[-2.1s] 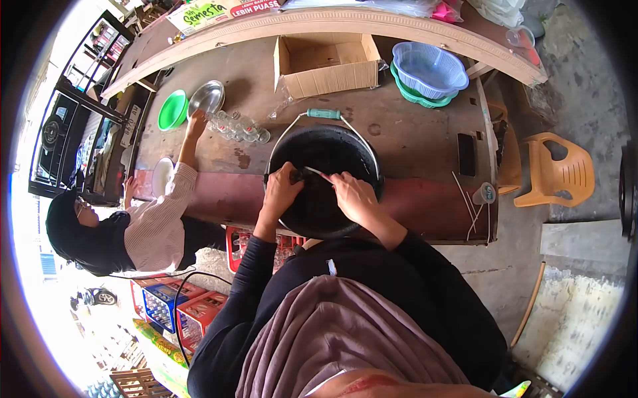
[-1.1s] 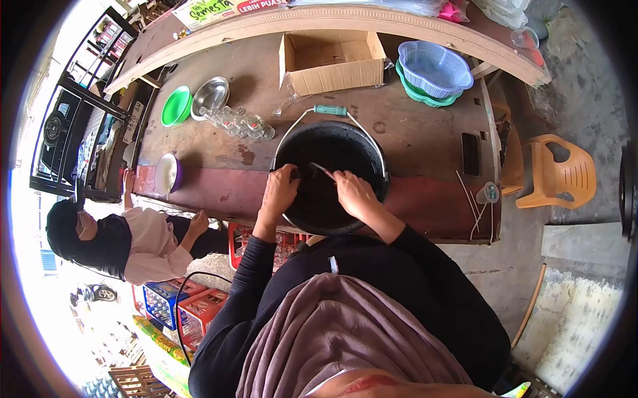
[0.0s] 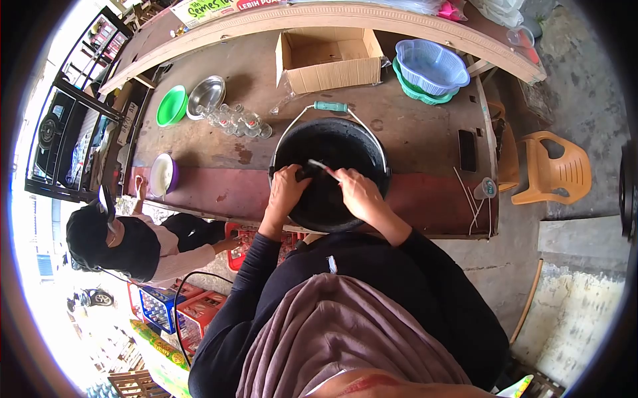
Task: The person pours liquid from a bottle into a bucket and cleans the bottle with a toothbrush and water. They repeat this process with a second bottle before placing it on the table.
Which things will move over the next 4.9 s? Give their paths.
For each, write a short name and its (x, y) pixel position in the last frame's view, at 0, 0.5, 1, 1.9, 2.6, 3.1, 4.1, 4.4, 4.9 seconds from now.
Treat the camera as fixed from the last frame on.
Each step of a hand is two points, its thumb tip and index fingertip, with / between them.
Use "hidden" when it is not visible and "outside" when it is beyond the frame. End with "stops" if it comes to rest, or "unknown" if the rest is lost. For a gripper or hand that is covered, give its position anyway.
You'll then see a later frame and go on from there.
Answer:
clear glass bottle: (308, 171) (309, 173) (310, 172) (313, 174) (288, 173) (292, 182) (298, 165) (311, 165) (321, 167)
pink and white toothbrush: (330, 171) (335, 172) (331, 173) (342, 172) (322, 162) (340, 167) (332, 158) (343, 158) (340, 159)
left hand: (308, 173)/(299, 167) (306, 172)/(299, 167) (308, 173)/(298, 171) (308, 178)/(302, 170) (271, 181)/(266, 174) (273, 188)/(274, 181) (300, 163)/(293, 153) (318, 165)/(312, 152) (329, 169)/(326, 153)
right hand: (341, 179)/(341, 175) (344, 179)/(346, 175) (343, 183)/(344, 179) (350, 179)/(351, 175) (337, 176)/(335, 166) (348, 170)/(345, 164) (346, 166)/(344, 161) (361, 164)/(357, 159) (349, 151)/(355, 153)

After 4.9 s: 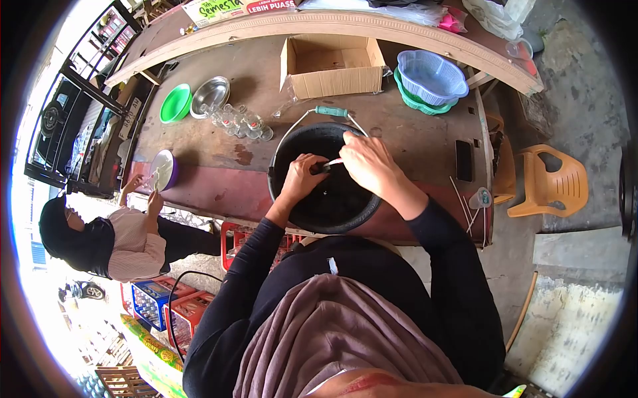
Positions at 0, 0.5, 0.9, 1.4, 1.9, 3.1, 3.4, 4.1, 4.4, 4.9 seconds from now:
pink and white toothbrush: (338, 161) (325, 159) (331, 142) (331, 150) (341, 137) (326, 148) (325, 152) (329, 149) (329, 150) (324, 161)
right hand: (348, 154)/(353, 156) (321, 151)/(325, 155) (329, 125)/(334, 132) (325, 138)/(330, 148) (341, 114)/(343, 124) (322, 133)/(324, 138) (320, 142)/(323, 146) (330, 128)/(332, 132) (330, 129)/(329, 134) (319, 154)/(322, 158)

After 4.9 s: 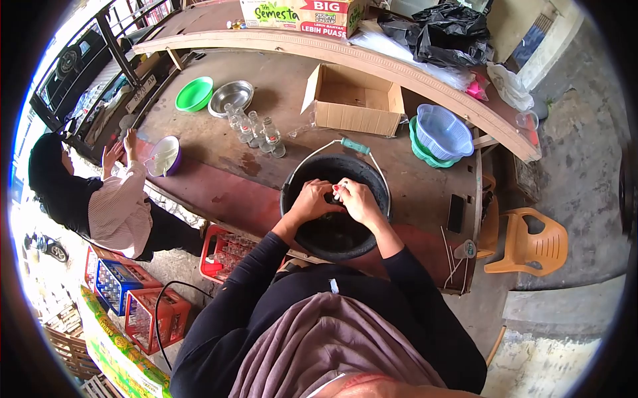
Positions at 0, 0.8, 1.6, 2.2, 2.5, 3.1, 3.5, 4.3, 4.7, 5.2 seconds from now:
clear glass bottle: (332, 199) (332, 199) (312, 192) (317, 195) (319, 197) (320, 199) (321, 195) (320, 200) (323, 201) (318, 199)
pink and white toothbrush: (339, 190) (368, 188) (337, 201) (345, 208) (343, 208) (341, 205) (350, 203) (340, 208) (352, 205) (338, 205)
left hand: (340, 204)/(337, 187) (340, 206)/(337, 190) (309, 193)/(310, 182) (308, 199)/(308, 191) (312, 199)/(308, 190) (313, 200)/(307, 192) (314, 196)/(310, 188) stops
right hand: (337, 183)/(337, 187) (384, 174)/(380, 177) (348, 210)/(347, 205) (352, 216)/(351, 207) (349, 216)/(348, 207) (347, 216)/(345, 206) (354, 215)/(352, 202) (348, 220)/(344, 207) (356, 214)/(353, 202) (344, 221)/(341, 207)

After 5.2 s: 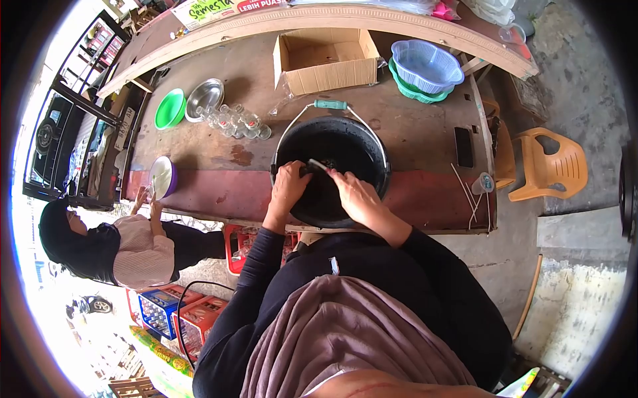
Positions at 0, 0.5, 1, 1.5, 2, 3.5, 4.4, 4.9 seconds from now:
pink and white toothbrush: (330, 171) (332, 164) (343, 167) (329, 173) (340, 163) (348, 164) (350, 169) (331, 176)
right hand: (341, 185)/(334, 171) (346, 175)/(339, 162) (351, 174)/(346, 162) (343, 183)/(335, 169) (353, 173)/(347, 159) (355, 172)/(351, 161) (355, 172)/(355, 169) (343, 181)/(342, 179)

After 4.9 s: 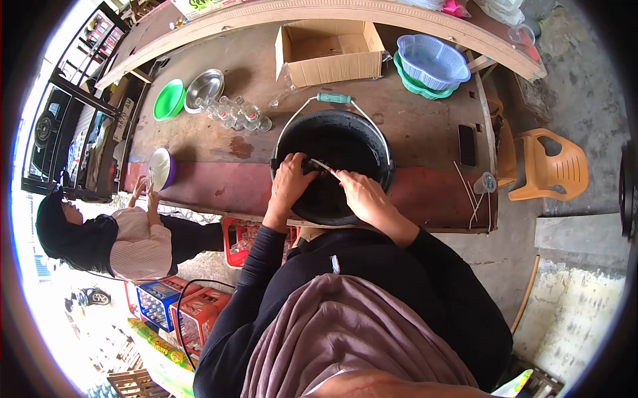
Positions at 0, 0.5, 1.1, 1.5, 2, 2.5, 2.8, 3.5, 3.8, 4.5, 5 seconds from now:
clear glass bottle: (312, 167) (314, 168) (316, 167) (312, 166) (322, 169) (309, 166) (291, 166) (281, 181) (275, 175) (294, 138) (302, 144)
pink and white toothbrush: (333, 172) (337, 169) (343, 167) (332, 170) (353, 166) (328, 167) (319, 161) (314, 166) (314, 159) (323, 169) (351, 163)
left hand: (315, 166)/(305, 158) (313, 170)/(304, 161) (316, 168)/(304, 156) (317, 169)/(305, 161) (317, 172)/(306, 164) (308, 163)/(300, 159) (280, 170)/(275, 161) (262, 196)/(261, 184) (264, 181)/(256, 173) (290, 100)/(271, 103) (301, 121)/(291, 113)
right hand: (346, 178)/(344, 176) (347, 176)/(346, 173) (351, 171)/(349, 166) (346, 176)/(341, 170) (359, 170)/(358, 167) (344, 178)/(341, 169) (339, 175)/(331, 162) (334, 177)/(324, 165) (334, 169)/(326, 158) (346, 165)/(332, 164) (365, 157)/(355, 157)

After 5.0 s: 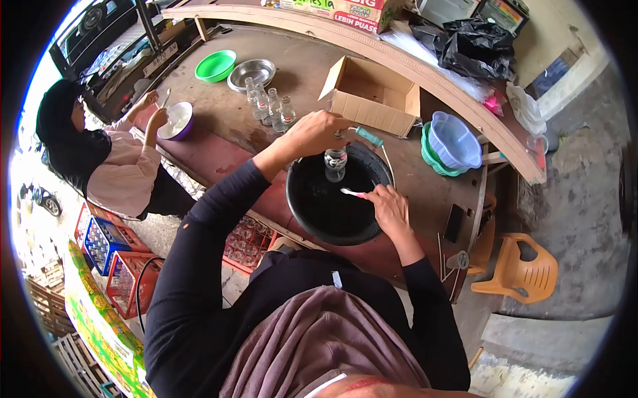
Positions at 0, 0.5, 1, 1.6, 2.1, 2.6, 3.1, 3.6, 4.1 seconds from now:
clear glass bottle: (335, 159) (326, 171) (317, 177) (318, 173) (321, 176) (321, 155) (224, 102) (241, 95) (242, 96)
pink and white toothbrush: (362, 195) (356, 187) (355, 196) (348, 186) (343, 185) (362, 188) stops
left hand: (344, 140)/(339, 130) (321, 162)/(324, 155) (298, 167)/(302, 159) (315, 171)/(317, 162) (316, 174)/(323, 166) (308, 135)/(314, 120) (216, 78)/(214, 72) (237, 82)/(237, 75) (234, 95)/(225, 77)
right hand: (375, 195)/(367, 191) (361, 198)/(361, 189) (360, 200)/(357, 191) (354, 199)/(353, 187) (348, 198)/(347, 185) (368, 203)/(370, 190) stops

